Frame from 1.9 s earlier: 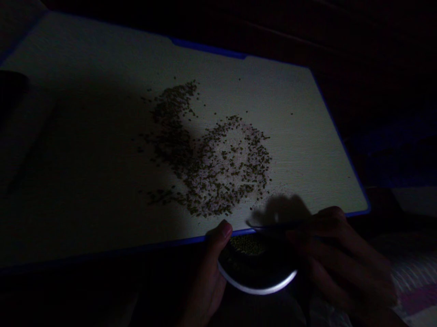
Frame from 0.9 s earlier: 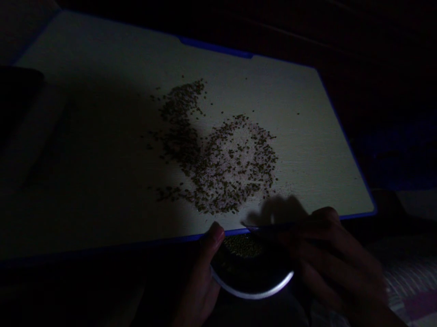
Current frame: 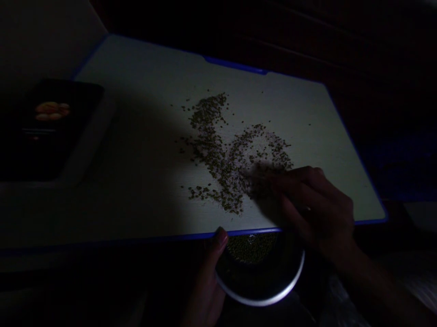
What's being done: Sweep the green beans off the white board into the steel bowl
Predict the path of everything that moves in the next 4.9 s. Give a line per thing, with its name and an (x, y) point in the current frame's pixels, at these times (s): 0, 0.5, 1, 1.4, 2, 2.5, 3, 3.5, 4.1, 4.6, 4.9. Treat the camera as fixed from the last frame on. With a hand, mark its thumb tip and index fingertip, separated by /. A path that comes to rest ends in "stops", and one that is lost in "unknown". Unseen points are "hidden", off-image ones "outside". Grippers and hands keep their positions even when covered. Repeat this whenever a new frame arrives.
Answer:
clear plastic spoon: (253, 174) (259, 197) (273, 222) (260, 223) (261, 219) (253, 226) (256, 199) (268, 145) (254, 161) (233, 197) (242, 217)
left hand: (227, 228)/(221, 215) (233, 228)/(225, 214) (233, 229)/(226, 220) (228, 231)/(220, 219) (225, 228)/(221, 221) (220, 227)/(219, 226) (220, 227)/(214, 217) (217, 229)/(211, 217) (220, 226)/(215, 215) (218, 231)/(219, 212) (227, 226)/(225, 217)
right hand: (278, 192)/(265, 182) (297, 222)/(284, 217) (302, 230)/(297, 229) (287, 237)/(277, 229) (288, 234)/(279, 228) (294, 251)/(278, 243) (275, 196)/(263, 191) (292, 145)/(288, 144) (271, 176)/(263, 168) (269, 218)/(253, 211) (283, 234)/(265, 233)

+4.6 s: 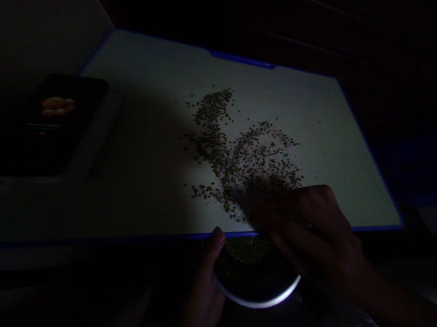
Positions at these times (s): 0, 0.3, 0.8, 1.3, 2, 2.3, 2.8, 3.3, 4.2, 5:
steel bowl: (257, 269) (263, 270) (269, 267) (264, 270) (260, 272) (262, 269) (259, 268) (261, 270) (208, 269) (205, 264)
clear plastic spoon: (238, 197) (246, 218) (285, 215) (244, 202) (203, 209) (224, 169) (229, 144) (236, 182) (186, 227) (170, 218)
pile of green beans: (241, 159) (242, 159) (243, 159) (241, 157) (237, 146) (233, 142) (225, 138) (238, 150) stops
left hand: (221, 230)/(223, 211) (231, 226)/(228, 216) (229, 226)/(223, 217) (223, 228)/(223, 219) (228, 235)/(223, 214) (217, 234)/(213, 225) (210, 237)/(207, 226) (212, 236)/(210, 224) (158, 254)/(163, 230) (152, 243)/(159, 219)
right hand: (274, 221)/(258, 213) (289, 238)/(269, 237) (319, 226)/(313, 225) (267, 202)/(253, 200) (229, 212)/(216, 219) (248, 168)/(238, 166) (256, 154)/(244, 153) (276, 199)/(259, 195) (224, 233)/(207, 235) (220, 242)/(203, 241)

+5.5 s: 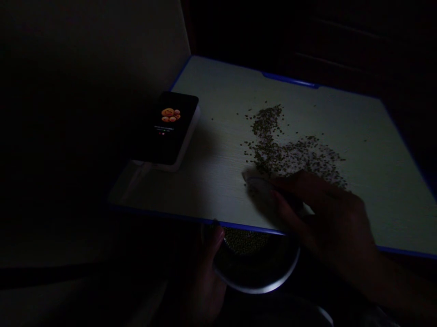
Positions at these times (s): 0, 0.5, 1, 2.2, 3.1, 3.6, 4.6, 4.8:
steel bowl: (253, 257) hidden hidden (292, 261) (297, 261) (292, 261) (291, 261) (296, 261)
clear plastic spoon: (257, 183) (249, 181) (240, 205) (316, 200) (304, 205) (296, 206) (321, 202) (319, 198)
right hand: (277, 195)/(268, 192) (268, 193)/(259, 192) (270, 207)/(253, 210) (346, 221)/(338, 216) (341, 223)/(324, 217) (337, 227)/(319, 220) (354, 222)/(340, 215) (350, 219)/(337, 212)

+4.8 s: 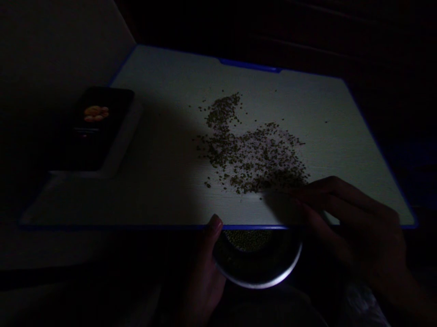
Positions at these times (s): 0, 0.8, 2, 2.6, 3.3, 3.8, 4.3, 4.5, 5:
clear plastic spoon: (272, 188) (257, 201) (247, 192) (235, 205) (228, 211) (251, 194) (269, 172) (255, 186) (272, 196)
right hand: (301, 206)/(287, 201) (296, 218)/(277, 211) (284, 211)/(268, 203) (269, 222)/(254, 218) (262, 229)/(247, 225) (283, 213)/(269, 209) (290, 192)/(274, 183) (289, 203)/(274, 197) (314, 219)/(299, 215)

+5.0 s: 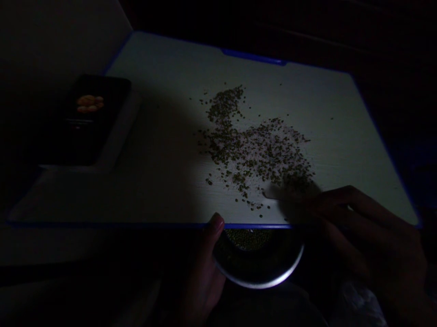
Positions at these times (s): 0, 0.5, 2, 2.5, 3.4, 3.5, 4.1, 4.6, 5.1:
clear plastic spoon: (277, 194) (279, 199) (268, 202) (267, 204) (264, 216) (260, 215) (255, 188) (255, 210) (258, 220)
left hand: (221, 213)/(222, 201) (221, 213)/(227, 203) (232, 216)/(233, 211) (232, 214)/(232, 210) (233, 214)/(236, 215) (233, 214)/(236, 214) (234, 216)/(235, 213) (233, 215)/(234, 204) (235, 215)/(238, 211)
right hand: (320, 219)/(305, 215) (327, 222)/(316, 223) (311, 232)/(297, 224) (304, 225)/(291, 218) (304, 246)/(290, 234) (301, 240)/(288, 229) (295, 209)/(277, 204) (299, 227)/(282, 222) (302, 235)/(287, 228)

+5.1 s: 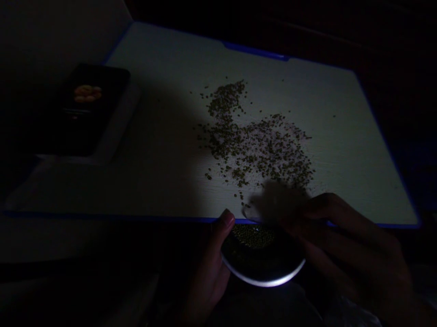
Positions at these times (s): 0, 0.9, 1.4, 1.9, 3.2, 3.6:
steel bowl: (263, 253) (265, 253) (263, 252) (261, 251) (242, 250) (235, 251)
clear plastic spoon: (256, 215) (260, 187) (263, 204) (258, 209) (233, 191) (222, 198)
left hand: (233, 210)/(236, 207) (231, 210)/(227, 195) (233, 211)/(231, 201) (232, 211)/(230, 202) (206, 217)/(204, 196) (205, 221)/(206, 200)
right hand: (300, 231)/(285, 224) (300, 213)/(286, 205) (306, 227)/(289, 220) (301, 232)/(287, 224) (265, 211)/(252, 204) (253, 222)/(239, 213)

